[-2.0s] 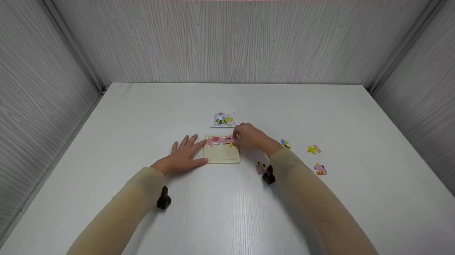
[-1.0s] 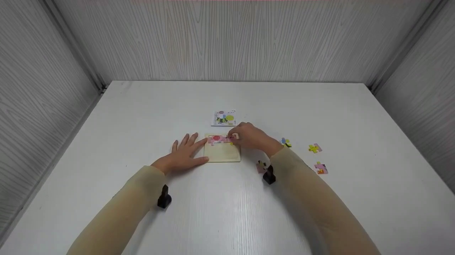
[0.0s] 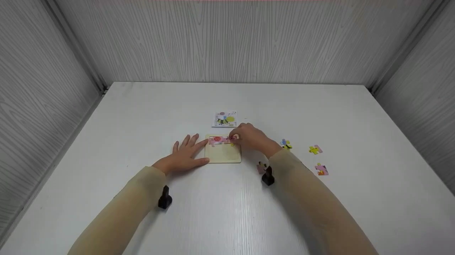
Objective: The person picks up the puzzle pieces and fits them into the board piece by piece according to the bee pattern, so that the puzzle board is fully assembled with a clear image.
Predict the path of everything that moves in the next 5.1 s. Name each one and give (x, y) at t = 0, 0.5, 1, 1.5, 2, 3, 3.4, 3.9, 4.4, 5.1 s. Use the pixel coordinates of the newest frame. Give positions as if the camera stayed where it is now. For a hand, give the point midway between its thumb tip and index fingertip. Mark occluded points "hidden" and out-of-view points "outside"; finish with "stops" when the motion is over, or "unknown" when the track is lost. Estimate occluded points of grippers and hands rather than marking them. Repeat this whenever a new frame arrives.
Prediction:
pink edge puzzle piece with white wing and bee tail: hidden hidden hidden hidden hidden (262, 142) (262, 142) (260, 141) (251, 142) (237, 143)
right hand: (228, 138) (227, 139) (227, 138) (230, 136) (245, 133) (260, 137) (261, 138) (259, 137) (250, 138) (237, 141)

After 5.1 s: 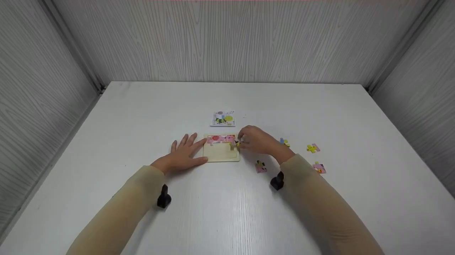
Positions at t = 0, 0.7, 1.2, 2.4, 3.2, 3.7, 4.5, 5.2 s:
pink edge puzzle piece with white wing and bee tail: (235, 142) (223, 143) (216, 143) (213, 145) stops
right hand: (235, 140) (223, 142) (217, 142) (212, 143) (211, 145) (209, 145) (208, 146) (210, 141)

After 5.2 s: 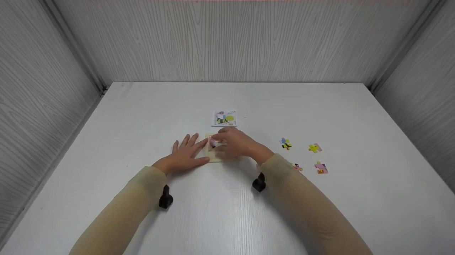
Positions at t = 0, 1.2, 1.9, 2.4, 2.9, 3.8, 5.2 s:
puzzle piece with blue wing and bee stripes: (286, 143) (286, 143) (286, 143) (286, 143) (286, 143) (286, 143) (252, 138)
right hand: (211, 141) (235, 135) (262, 131) (281, 133) (287, 138) (286, 140) (251, 135)

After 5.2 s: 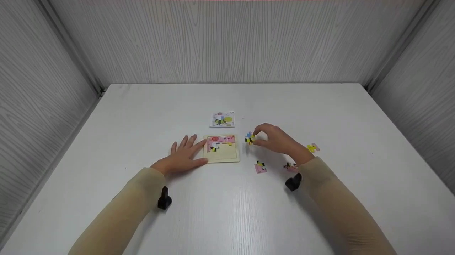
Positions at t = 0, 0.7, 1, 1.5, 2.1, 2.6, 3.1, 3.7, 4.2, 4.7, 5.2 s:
puzzle piece with blue wing and bee stripes: (250, 139) (232, 141) (227, 143) (222, 146) stops
right hand: (250, 136) (232, 140) (227, 142) (223, 145) (221, 145) stops

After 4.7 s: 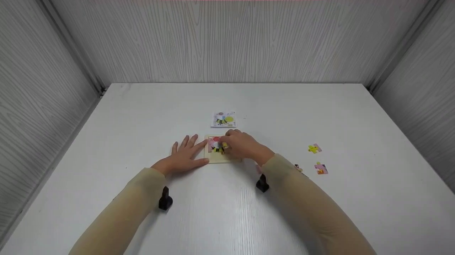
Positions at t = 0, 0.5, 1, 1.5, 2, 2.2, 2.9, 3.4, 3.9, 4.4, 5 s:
right hand: (219, 145) (219, 146) (219, 145) (220, 146) (232, 143) (236, 143) (254, 141) (267, 140) (279, 139) (294, 138) (312, 143)

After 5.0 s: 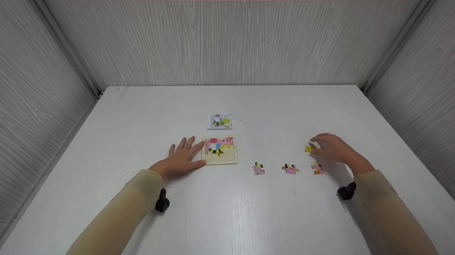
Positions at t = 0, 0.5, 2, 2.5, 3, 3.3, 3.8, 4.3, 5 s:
yellow and pink puzzle piece: (311, 149) (311, 149) (296, 148) (284, 147) (271, 145) (265, 145) (252, 144) (240, 146) (229, 149)
right hand: (308, 143) (309, 146) (297, 146) (284, 145) (272, 144) (265, 143) (252, 143) (239, 144) (229, 147)

